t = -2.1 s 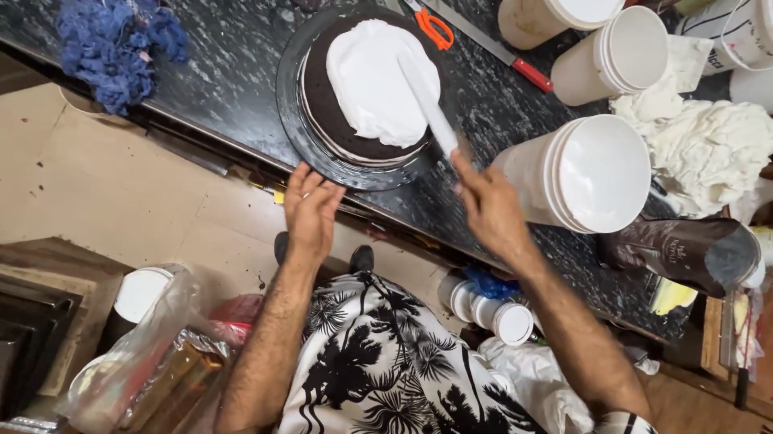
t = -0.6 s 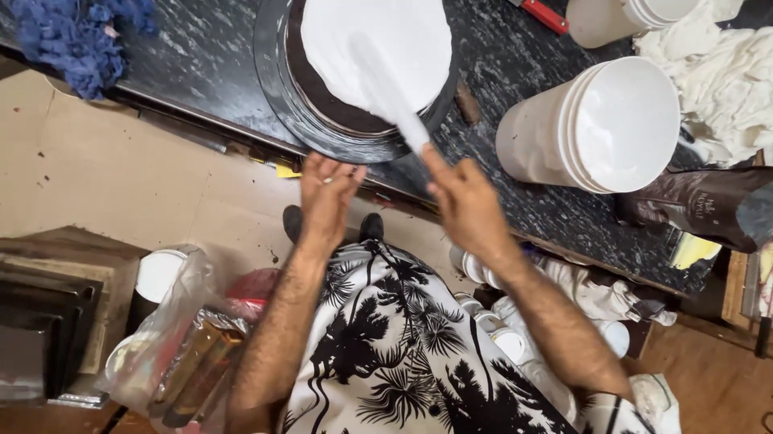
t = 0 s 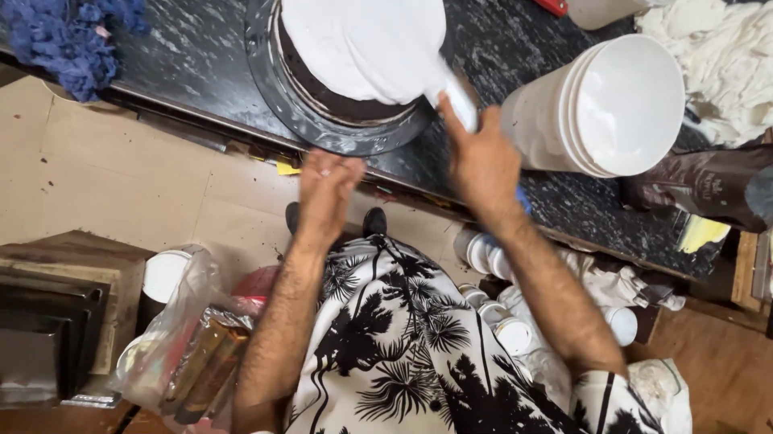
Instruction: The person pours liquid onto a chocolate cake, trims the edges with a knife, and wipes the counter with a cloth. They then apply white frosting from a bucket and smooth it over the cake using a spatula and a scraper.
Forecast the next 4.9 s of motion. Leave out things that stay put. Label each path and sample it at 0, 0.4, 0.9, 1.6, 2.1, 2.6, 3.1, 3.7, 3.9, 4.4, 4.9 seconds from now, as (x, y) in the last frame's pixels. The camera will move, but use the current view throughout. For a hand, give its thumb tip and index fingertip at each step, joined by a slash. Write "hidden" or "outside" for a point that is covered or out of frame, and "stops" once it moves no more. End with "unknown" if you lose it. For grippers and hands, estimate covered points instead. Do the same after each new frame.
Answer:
blue-handled icing spatula: (457, 106) (442, 108) (455, 85) (383, 121) (387, 112) (390, 113) (399, 116) (416, 111) (410, 112) (425, 89) (404, 98)
left hand: (346, 166)/(334, 141) (349, 170)/(334, 148) (342, 166)/(329, 144) (370, 183)/(357, 149) (373, 186)/(358, 155) (273, 143)/(275, 128) (256, 102)/(265, 99) (330, 148)/(301, 121) (344, 156)/(331, 138) (301, 151)/(289, 123) (247, 57)/(253, 52)
right hand: (453, 144)/(439, 103) (439, 144)/(424, 105) (449, 130)/(438, 89) (409, 160)/(393, 122) (412, 159)/(398, 116) (415, 158)/(395, 119) (417, 165)/(401, 124) (432, 163)/(423, 123) (426, 162)/(417, 122) (427, 137)/(421, 98) (414, 139)/(404, 101)

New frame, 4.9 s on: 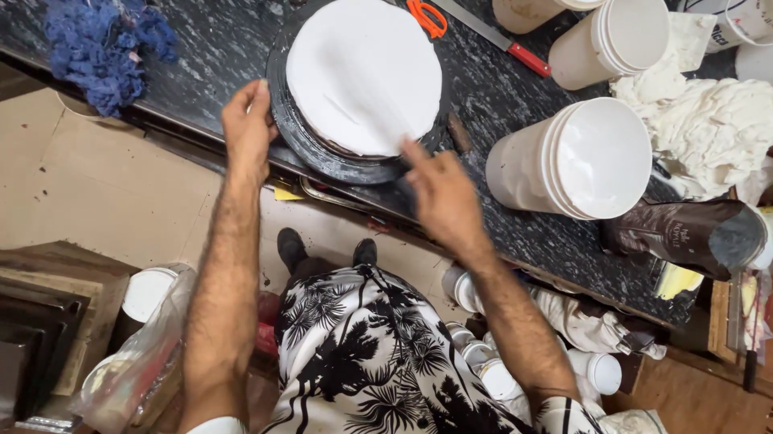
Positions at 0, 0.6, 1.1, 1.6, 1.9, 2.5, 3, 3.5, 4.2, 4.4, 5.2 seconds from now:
blue-handled icing spatula: (406, 140) (405, 143) (379, 179) (571, 284) (632, 297) (558, 251) (559, 304) (529, 308) (550, 118) (460, 87) (454, 119)
round layered cake with white frosting: (364, 78) (361, 69) (370, 86) (300, 101) (300, 101) (300, 101) (300, 101) (300, 101) (397, 80) (410, 86) (425, 105)
dark round cake turntable: (358, 93) (352, 83) (367, 100) (308, 116) (308, 116) (308, 116) (308, 116) (308, 116) (384, 102) (389, 100) (411, 112)
white frosting bucket: (570, 160) (570, 160) (570, 160) (599, 176) (669, 215) (623, 203) (591, 202) (562, 180) (517, 191) stops
left hand: (266, 90)/(271, 85) (352, 193)/(333, 167) (343, 203)/(331, 166) (527, 154)/(494, 148) (603, 206)/(583, 168) (580, 194)/(535, 179) (574, 217)/(536, 187) (543, 162)/(502, 166) (373, 165)/(366, 145) (383, 156)/(387, 150) (413, 157)/(420, 161)
right hand: (412, 176)/(405, 142) (416, 185)/(411, 149) (412, 211)/(409, 170) (565, 332)/(576, 297) (643, 340)/(642, 320) (535, 282)/(553, 260) (582, 353)/(572, 321) (555, 338)/(534, 312) (602, 159)/(585, 135) (515, 94)/(484, 71) (489, 107)/(462, 100)

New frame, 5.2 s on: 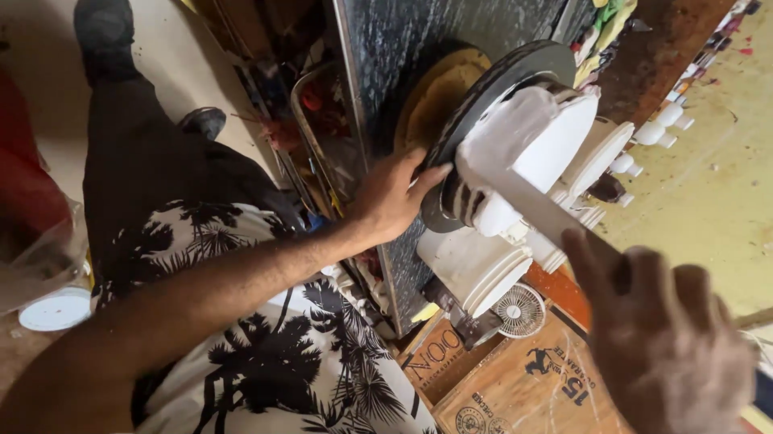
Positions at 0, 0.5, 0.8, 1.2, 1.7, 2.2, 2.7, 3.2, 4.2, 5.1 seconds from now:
blue-handled icing spatula: (556, 223) (568, 204) (723, 249) (483, 358) (467, 303) (481, 295) (483, 319) (481, 369) (585, 182) (601, 160)
round layered cake with white frosting: (525, 157) (528, 166) (546, 210) (546, 210) (546, 210) (546, 210) (546, 210) (546, 210) (538, 173) (541, 152)
dark round cake turntable: (495, 135) (498, 144) (505, 190) (505, 190) (505, 190) (505, 190) (505, 190) (505, 190) (506, 154) (513, 141)
white frosting bucket: (476, 265) (476, 265) (476, 265) (568, 300) (559, 321) (557, 302) (552, 303) (564, 280) (497, 268) (497, 268)
left hand: (440, 171)/(433, 169) (455, 126)/(437, 134) (406, 157)/(408, 152) (523, 285)/(498, 267) (546, 335)/(552, 301) (558, 301)/(542, 278) (538, 317)/(543, 283) (552, 260)/(520, 251) (451, 193)/(442, 170) (457, 184)/(454, 174)
right hand: (614, 267)/(588, 221) (606, 277)/(623, 244) (688, 334)/(708, 312) (477, 382)/(467, 373) (462, 332)/(471, 309) (454, 318)/(481, 309) (479, 349)/(484, 328) (481, 402)/(468, 378) (640, 237)/(605, 202) (642, 213)/(625, 177)

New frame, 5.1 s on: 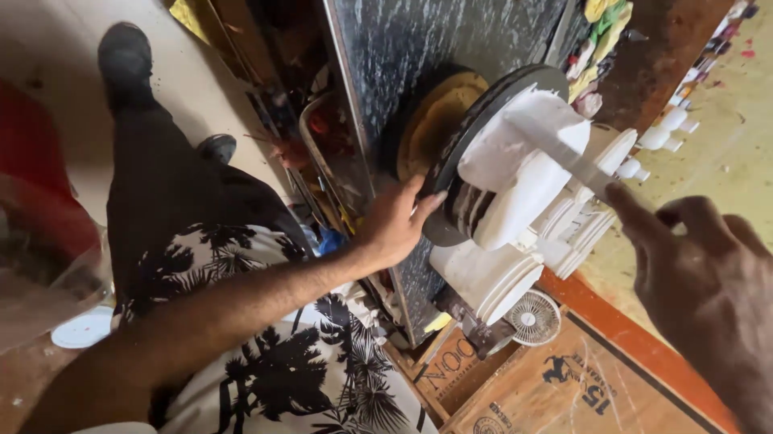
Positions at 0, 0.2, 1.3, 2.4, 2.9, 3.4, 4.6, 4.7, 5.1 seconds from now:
blue-handled icing spatula: (587, 172) (546, 256) (495, 352) (470, 313) (468, 338) (460, 390) (569, 143) (568, 136) (550, 152)
round layered cake with white frosting: (522, 166) (526, 176) (561, 304) (561, 304) (561, 304) (561, 304) (498, 150) (499, 147) (494, 138)
dark round cake turntable: (493, 154) (499, 160) (547, 311) (547, 311) (547, 311) (547, 311) (469, 135) (469, 132) (467, 126)
white frosting bucket: (487, 276) (487, 276) (527, 285) (505, 277) (491, 270) (506, 227) (484, 263) stops
left hand: (441, 196)/(438, 185) (448, 176)/(439, 161) (546, 286)/(516, 255) (541, 325)/(526, 300) (523, 354)/(527, 317) (532, 267)/(504, 254) (426, 188)/(414, 164) (427, 188)/(419, 166) (426, 183)/(425, 166)
right hand: (631, 228)/(612, 190) (592, 297)/(577, 256) (494, 366)/(475, 370) (441, 335)/(468, 327) (458, 370)/(467, 348) (461, 416)/(456, 388) (612, 181)/(594, 144) (614, 172)/(590, 138) (610, 189)/(582, 163)

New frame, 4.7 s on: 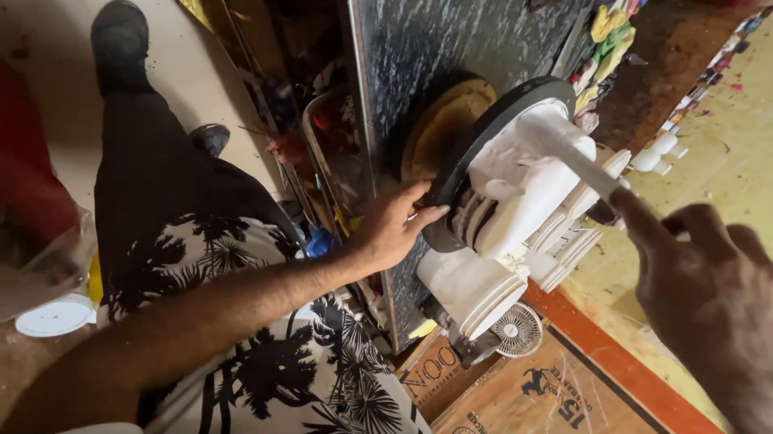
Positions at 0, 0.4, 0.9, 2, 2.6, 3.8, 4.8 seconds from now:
blue-handled icing spatula: (598, 181) (576, 194) (573, 186) outside (481, 339) (465, 346) (673, 340)
round layered cake with white frosting: (527, 183) (521, 173) (519, 165) (572, 259) (572, 259) (572, 259) (640, 275)
dark round cake turntable: (498, 163) (495, 155) (494, 145) (541, 248) (541, 248) (541, 248) (606, 255)
white frosting bucket: (473, 289) (473, 289) (473, 289) (473, 289) (477, 267) (509, 276) (535, 312)
left hand: (442, 209)/(436, 184) (442, 203)/(442, 185) (441, 190)/(441, 174) (493, 278)/(470, 267) (541, 374)/(555, 345) (542, 362)/(547, 327) (496, 244)/(494, 232)
right hand: (640, 226)/(620, 188) (632, 242)/(607, 210) (618, 242)/(609, 211) outside/(541, 431) (468, 353)/(487, 339) (457, 376)/(471, 356) (689, 399)/(697, 365)

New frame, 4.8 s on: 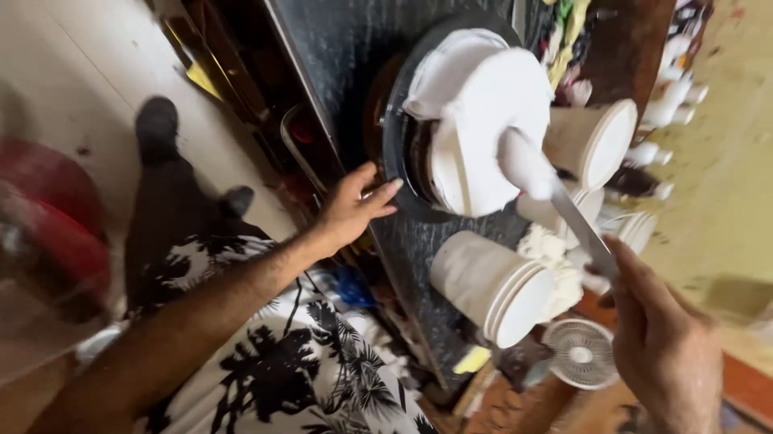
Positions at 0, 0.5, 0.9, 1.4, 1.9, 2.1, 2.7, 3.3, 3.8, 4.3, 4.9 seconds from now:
blue-handled icing spatula: (580, 227) (524, 166) (524, 174) (528, 159) (523, 186) (519, 188) (520, 158) (535, 167) (547, 160) (527, 197) (549, 234)
round layered cake with white frosting: (479, 123) (477, 123) (481, 109) (477, 117) (481, 124) (479, 129) (476, 121) (488, 123) (500, 136) (496, 122) (539, 94)
dark round cake turntable: (449, 118) (452, 117) (458, 100) (454, 109) (457, 116) (455, 120) (453, 111) (466, 114) (479, 125) (477, 114) (509, 91)
left hand: (396, 185)/(399, 180) (428, 180)/(420, 173) (427, 163)/(427, 154) (430, 167)/(429, 165) (439, 138)/(435, 134) (441, 133)/(434, 128) (434, 138)/(429, 131) (445, 149)/(437, 148) (444, 175)/(436, 172) (437, 142)/(431, 156) (423, 133)/(426, 132)
right hand: (613, 283)/(609, 244) (583, 171)/(554, 145) (585, 190)/(554, 168) (587, 190)/(561, 162) (584, 210)/(551, 185) (578, 215)/(554, 190) (594, 185)/(559, 165) (606, 186)/(558, 163) (616, 194)/(571, 165) (581, 226)/(548, 197) (614, 277)/(580, 239)

